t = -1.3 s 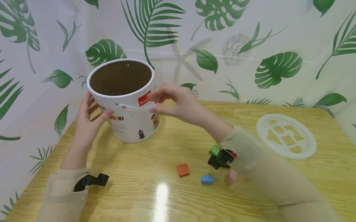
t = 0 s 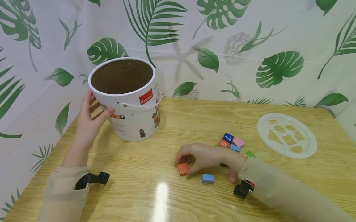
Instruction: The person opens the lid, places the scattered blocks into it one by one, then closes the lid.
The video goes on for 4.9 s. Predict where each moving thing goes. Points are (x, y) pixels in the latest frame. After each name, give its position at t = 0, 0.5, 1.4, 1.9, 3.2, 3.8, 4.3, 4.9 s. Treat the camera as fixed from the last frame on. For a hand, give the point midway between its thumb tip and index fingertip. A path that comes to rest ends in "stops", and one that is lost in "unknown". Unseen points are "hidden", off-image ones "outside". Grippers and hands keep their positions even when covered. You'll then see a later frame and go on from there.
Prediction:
plain orange square block: (184, 168) (183, 168) (168, 119) (150, 86) (134, 81) hidden hidden hidden
right hand: (186, 166) (186, 165) (172, 119) (157, 89) (143, 82) (143, 82) (146, 83) (179, 103)

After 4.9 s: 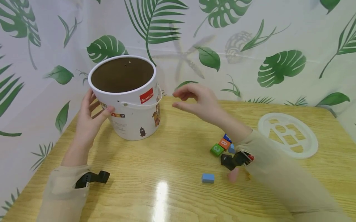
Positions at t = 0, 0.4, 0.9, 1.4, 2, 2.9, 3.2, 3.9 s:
light blue block: (232, 149) (232, 149) (232, 149) (232, 149) (234, 147) (212, 124) (200, 111) (164, 81)
right hand: (180, 102) (204, 113) (226, 132) (233, 143) (233, 142) (215, 121) (204, 109) (171, 80)

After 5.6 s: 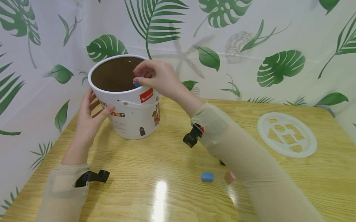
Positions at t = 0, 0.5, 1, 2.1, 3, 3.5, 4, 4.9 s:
orange number 8 block: (223, 143) (223, 143) (223, 143) (223, 143) (223, 143) (221, 143) (220, 139) (208, 120)
right hand: (144, 80) (144, 81) (145, 80) (216, 130) (224, 139) (222, 140) (221, 137) (210, 121)

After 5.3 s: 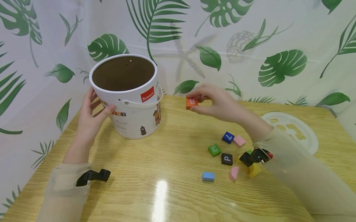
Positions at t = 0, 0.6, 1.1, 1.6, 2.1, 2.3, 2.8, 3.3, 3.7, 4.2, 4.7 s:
orange number 8 block: (192, 103) (150, 73) (131, 78) (132, 81) (132, 86) (138, 86) hidden hidden hidden hidden hidden
right hand: (194, 105) (156, 78) (141, 82) (141, 85) (141, 87) (141, 89) (142, 91) (163, 89) (196, 112) (214, 136) (215, 145)

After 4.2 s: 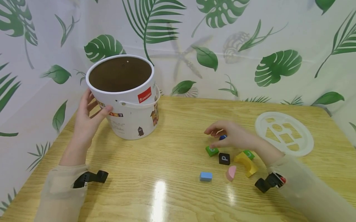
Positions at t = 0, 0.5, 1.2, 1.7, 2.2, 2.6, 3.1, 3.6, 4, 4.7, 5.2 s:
green number 3 block: (212, 150) (212, 150) (209, 146) (204, 132) (192, 111) (171, 88) (142, 72) (130, 75) (129, 76) (128, 78) hidden
right hand: (210, 138) (212, 148) (210, 147) (207, 134) (196, 115) (177, 95) (150, 79) (138, 81) stops

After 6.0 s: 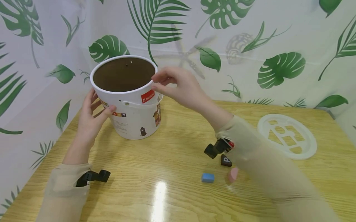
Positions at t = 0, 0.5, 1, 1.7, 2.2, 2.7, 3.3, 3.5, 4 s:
dark blue number 7 block: (227, 139) (227, 139) (227, 139) (227, 138) (226, 138) (220, 130) (203, 109) (194, 101) (162, 80)
right hand: (161, 87) (196, 108) (223, 126) (227, 136) (226, 135) (221, 129) (205, 110) (197, 103) (168, 84)

